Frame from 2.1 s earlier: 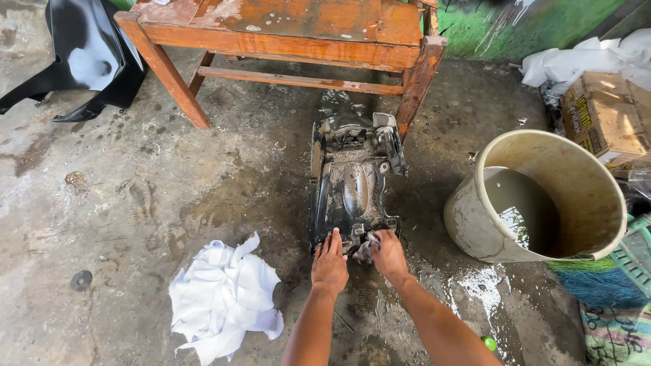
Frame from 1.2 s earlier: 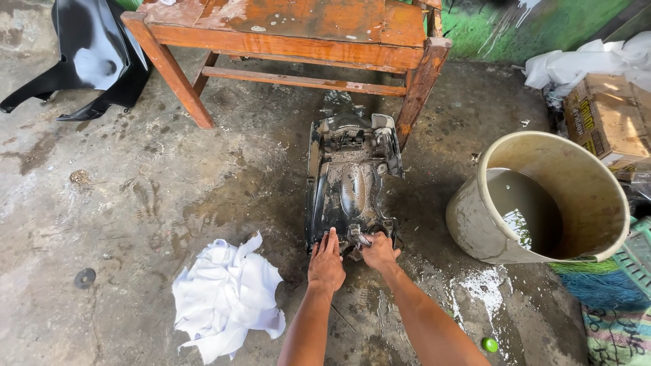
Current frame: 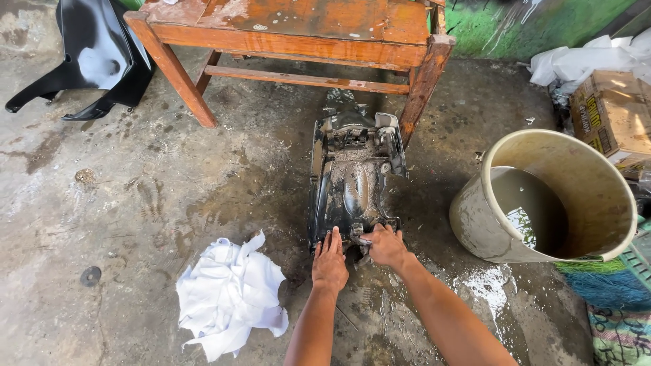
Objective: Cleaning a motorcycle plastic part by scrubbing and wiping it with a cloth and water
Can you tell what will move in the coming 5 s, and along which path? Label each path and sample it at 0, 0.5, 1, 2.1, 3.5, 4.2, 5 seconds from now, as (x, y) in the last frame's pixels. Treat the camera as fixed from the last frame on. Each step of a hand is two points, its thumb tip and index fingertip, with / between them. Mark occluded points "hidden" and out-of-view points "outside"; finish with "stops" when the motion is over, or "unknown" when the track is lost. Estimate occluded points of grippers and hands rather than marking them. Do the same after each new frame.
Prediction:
small dirty rag: (366, 240) (363, 244) (371, 246) (376, 252) (366, 245) (374, 237) (375, 235)
right hand: (373, 246)/(361, 242) (360, 255)/(361, 241) (374, 254)/(370, 246) (383, 246)/(381, 242) (376, 262)/(370, 249) (371, 252)/(375, 237) (368, 249)/(381, 228)

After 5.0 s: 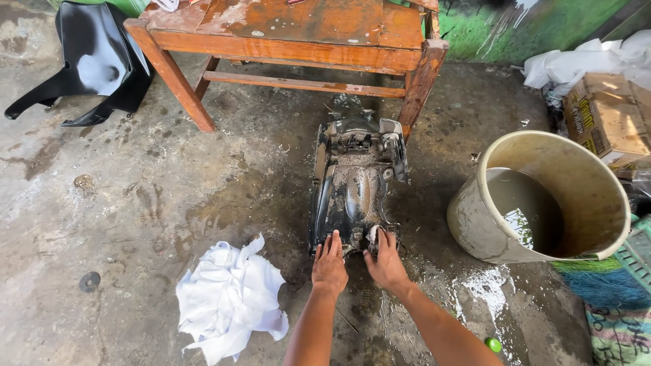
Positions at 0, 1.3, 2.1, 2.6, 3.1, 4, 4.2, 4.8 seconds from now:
small dirty rag: (373, 237) (386, 237) (377, 238) (376, 234) (376, 240) (363, 189) (363, 210) (358, 189)
left hand: (341, 262)/(338, 238) (342, 262)/(337, 237) (342, 262)/(339, 239) (342, 261)/(338, 239) (346, 264)/(339, 238) (358, 265)/(339, 240) (356, 264)/(340, 240) (349, 264)/(341, 240)
right hand: (367, 251)/(379, 230) (393, 238)/(395, 243) (380, 257)/(378, 245) (369, 243)/(372, 244) (377, 260)/(376, 249) (354, 204)/(359, 178) (351, 228)/(358, 204) (361, 209)/(351, 192)

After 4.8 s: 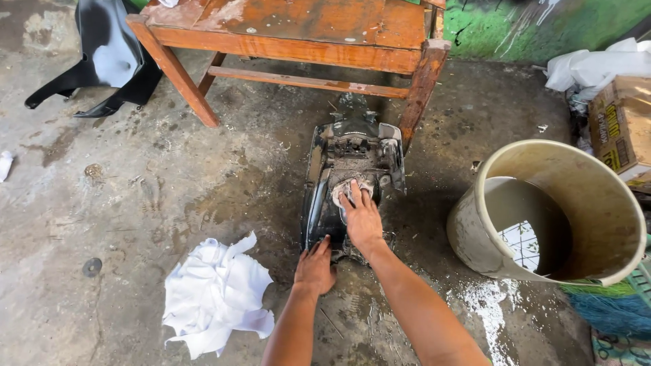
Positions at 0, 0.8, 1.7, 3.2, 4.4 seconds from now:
small dirty rag: (348, 194) (345, 198) (340, 205) (353, 177) (340, 183)
left hand: (334, 269)/(329, 244) (343, 217)/(350, 208) (339, 225)/(337, 203) (345, 192)/(356, 175) (342, 194)/(344, 182)
right hand: (350, 214)/(341, 196) (371, 217)/(369, 191) (372, 209)/(371, 185) (371, 214)/(371, 182) (373, 214)/(371, 182)

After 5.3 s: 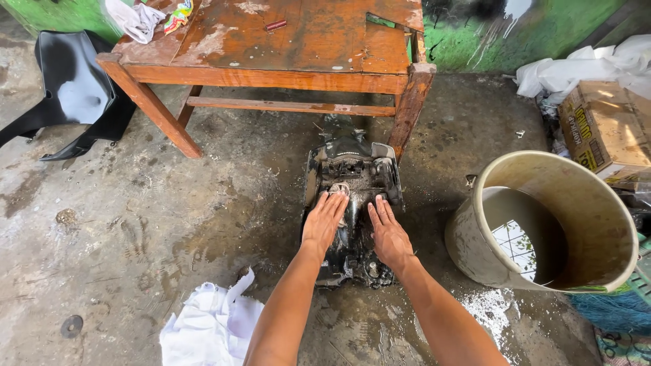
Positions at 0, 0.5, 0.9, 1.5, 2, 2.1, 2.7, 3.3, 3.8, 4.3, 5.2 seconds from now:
small dirty rag: (339, 192) (328, 196) (332, 207) (337, 230) (357, 198) (358, 195) (357, 195) (367, 233) (357, 193) (358, 192) (358, 197)
left hand: (330, 221)/(346, 198) (335, 221)/(331, 201) (334, 227)/(331, 198) (348, 259)/(343, 227) (359, 217)/(358, 189) (357, 220)/(362, 190) (357, 223)/(365, 201) (367, 258)/(374, 244) (355, 218)/(364, 199) (357, 212)/(359, 190) (363, 213)/(361, 193)
right hand: (374, 236)/(370, 204) (372, 238)/(371, 204) (376, 238)/(374, 206) (375, 237)/(374, 206) (373, 238)/(376, 209) (376, 234)/(378, 210) (385, 220)/(381, 211) (401, 228)/(400, 208) (394, 206)/(399, 181) (400, 201)/(400, 186) (405, 206)/(404, 189)

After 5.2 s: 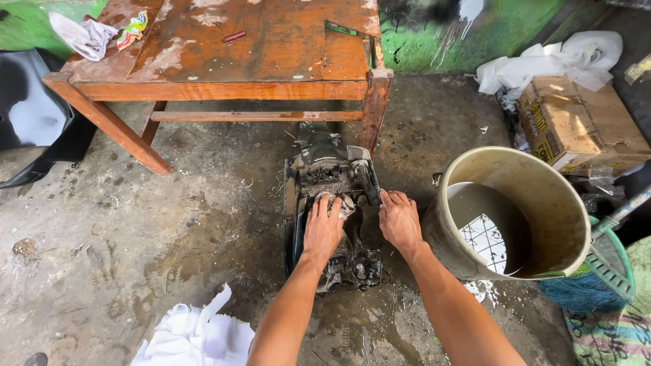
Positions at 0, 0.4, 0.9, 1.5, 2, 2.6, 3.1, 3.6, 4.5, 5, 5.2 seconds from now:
small dirty rag: (336, 203) (336, 204) (345, 205) (337, 218) (341, 206) (344, 206) (348, 206) (340, 227) (344, 209) (324, 230) (324, 232)
left hand: (342, 218)/(338, 199) (342, 224)/(346, 207) (344, 216)/(347, 205) (349, 237)/(352, 227) (344, 214)/(341, 200) (346, 219)/(342, 207) (349, 223)/(350, 209) (345, 242)/(350, 234) (343, 222)/(342, 212) (349, 250)/(344, 235) (343, 245)/(344, 235)

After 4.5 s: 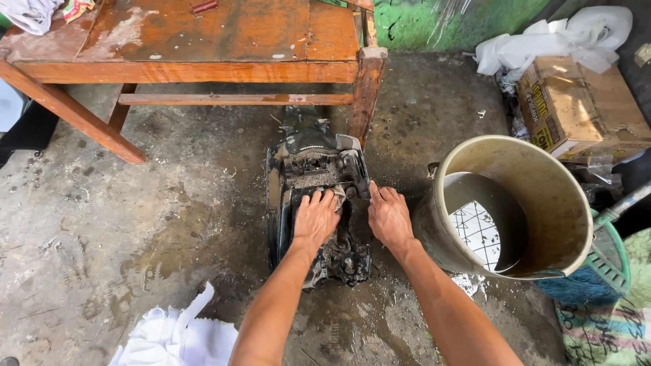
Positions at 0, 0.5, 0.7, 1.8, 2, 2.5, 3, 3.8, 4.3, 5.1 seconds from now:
black plastic motorcycle part: (318, 206) (317, 206) (318, 206) (319, 209) (319, 207) (320, 208) (317, 208) (317, 206) (339, 202) (322, 201)
small dirty rag: (333, 197) (311, 220) (311, 222) (324, 204) (326, 200) (335, 222) (336, 244) (347, 252) (344, 230) (336, 202)
left hand: (331, 211)/(330, 200) (337, 241)/(332, 225) (330, 237)/(332, 226) (339, 258)/(341, 254) (329, 219)/(330, 198) (340, 246)/(344, 231) (353, 264)/(347, 249) (363, 261)/(357, 254) (347, 238)/(347, 231) (331, 199)/(324, 191)
right hand: (371, 204)/(370, 182) (372, 203)/(371, 182) (372, 204)/(371, 182) (372, 206)/(372, 186) (372, 206)/(373, 185) (373, 207)/(374, 185) (371, 204)/(371, 184) (372, 204)/(369, 186) (388, 195)/(390, 178) (470, 207)/(466, 210)

